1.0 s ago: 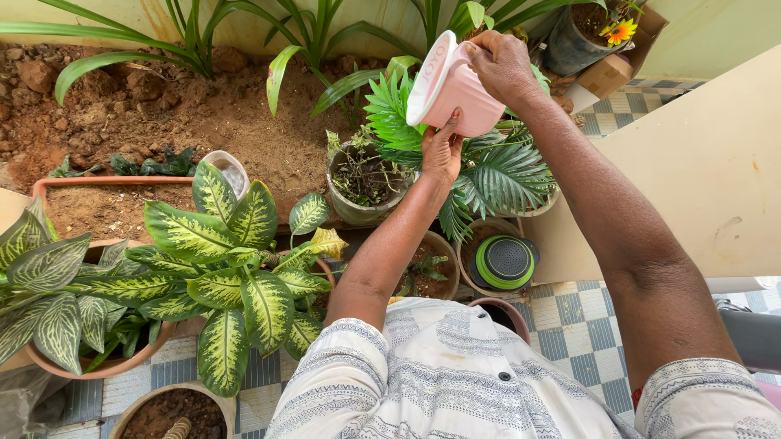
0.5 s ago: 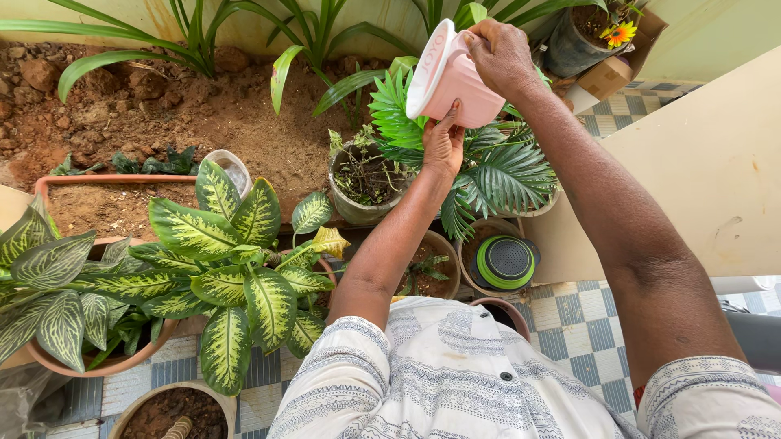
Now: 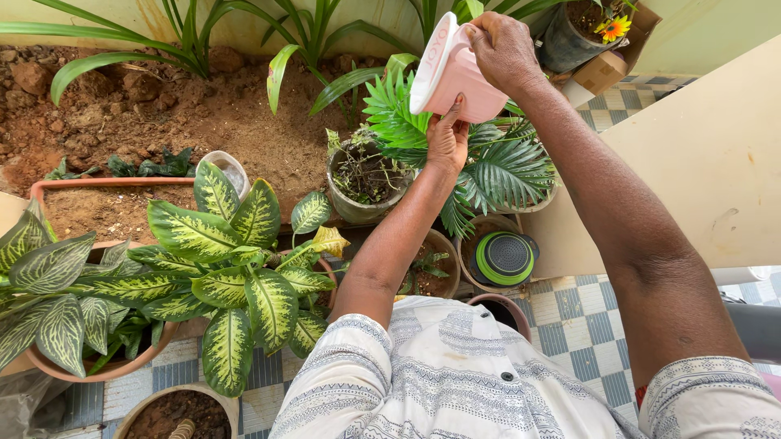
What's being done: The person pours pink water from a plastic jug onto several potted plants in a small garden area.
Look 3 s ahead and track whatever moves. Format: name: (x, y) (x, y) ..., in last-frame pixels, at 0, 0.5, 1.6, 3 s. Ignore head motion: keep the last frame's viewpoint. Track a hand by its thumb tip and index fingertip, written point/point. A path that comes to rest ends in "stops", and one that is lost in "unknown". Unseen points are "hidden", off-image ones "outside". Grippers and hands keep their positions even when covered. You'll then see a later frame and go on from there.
pink plastic jug: (460, 73) (465, 71) (460, 72) (463, 91)
right hand: (471, 28)/(473, 28) (479, 24)/(482, 25) (465, 29)/(471, 28) (465, 49)/(469, 48)

